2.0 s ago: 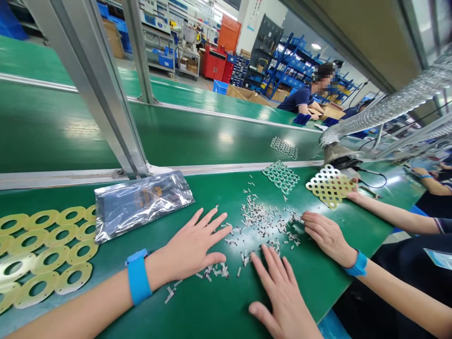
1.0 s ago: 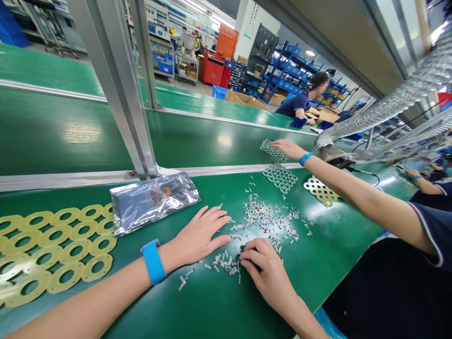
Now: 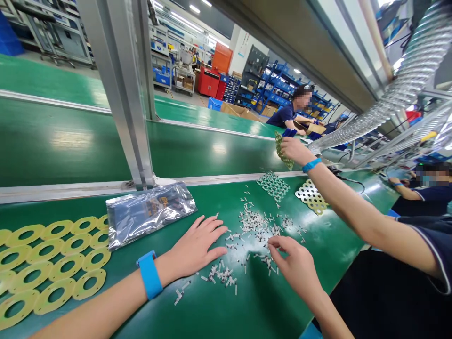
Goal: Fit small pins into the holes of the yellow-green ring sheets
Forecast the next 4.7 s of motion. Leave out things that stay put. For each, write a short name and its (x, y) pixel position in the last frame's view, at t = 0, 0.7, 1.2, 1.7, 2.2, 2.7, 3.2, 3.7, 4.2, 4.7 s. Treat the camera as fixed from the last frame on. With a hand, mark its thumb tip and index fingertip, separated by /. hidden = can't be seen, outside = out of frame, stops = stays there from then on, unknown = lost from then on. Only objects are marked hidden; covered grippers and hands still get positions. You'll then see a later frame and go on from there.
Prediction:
yellow-green ring sheet: (51, 266) (51, 266) (51, 266) (51, 266) (51, 266) (51, 266) (60, 258) (68, 256) (22, 276) hidden
silver anti-static bag: (150, 213) (150, 213) (150, 213) (150, 213) (150, 213) (150, 213) (150, 213) (159, 210) (122, 224) (61, 248)
right hand: (274, 245)/(269, 245) (246, 259)/(247, 231) (237, 235)/(237, 214) (262, 209)/(256, 208) (255, 204)/(251, 206) (256, 202)/(251, 203) (233, 215)/(231, 212) (162, 227)/(138, 221) unknown

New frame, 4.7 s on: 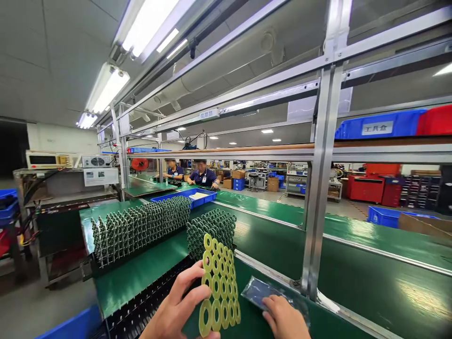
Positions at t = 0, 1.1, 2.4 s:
yellow-green ring sheet: (220, 285) outside outside
silver anti-static bag: (274, 300) (285, 291) (285, 291)
left hand: (213, 333)/(213, 298) (267, 331)/(309, 335) (258, 332)/outside
right hand: (272, 309)/(264, 302) outside outside

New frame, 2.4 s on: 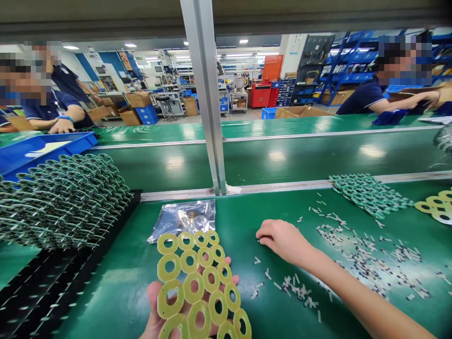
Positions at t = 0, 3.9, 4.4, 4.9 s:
yellow-green ring sheet: (200, 290) hidden hidden (215, 303)
right hand: (263, 237)/(261, 244) (241, 253)/(236, 251) (241, 253)/(242, 264) (251, 249)/(249, 256)

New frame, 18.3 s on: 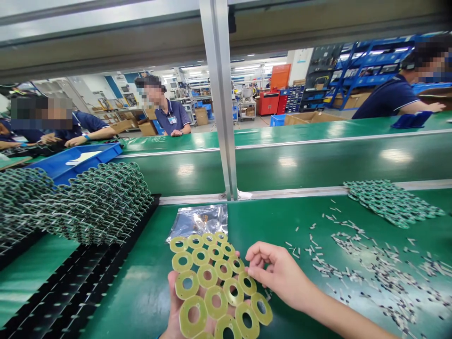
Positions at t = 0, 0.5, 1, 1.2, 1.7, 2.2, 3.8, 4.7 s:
right hand: (251, 272)/(249, 266) (249, 271)/(248, 265) (249, 271)/(246, 266) (250, 272)/(244, 270) (251, 272)/(251, 286) (250, 273)/(250, 287) (298, 221)/(301, 227) (251, 275)/(250, 269)

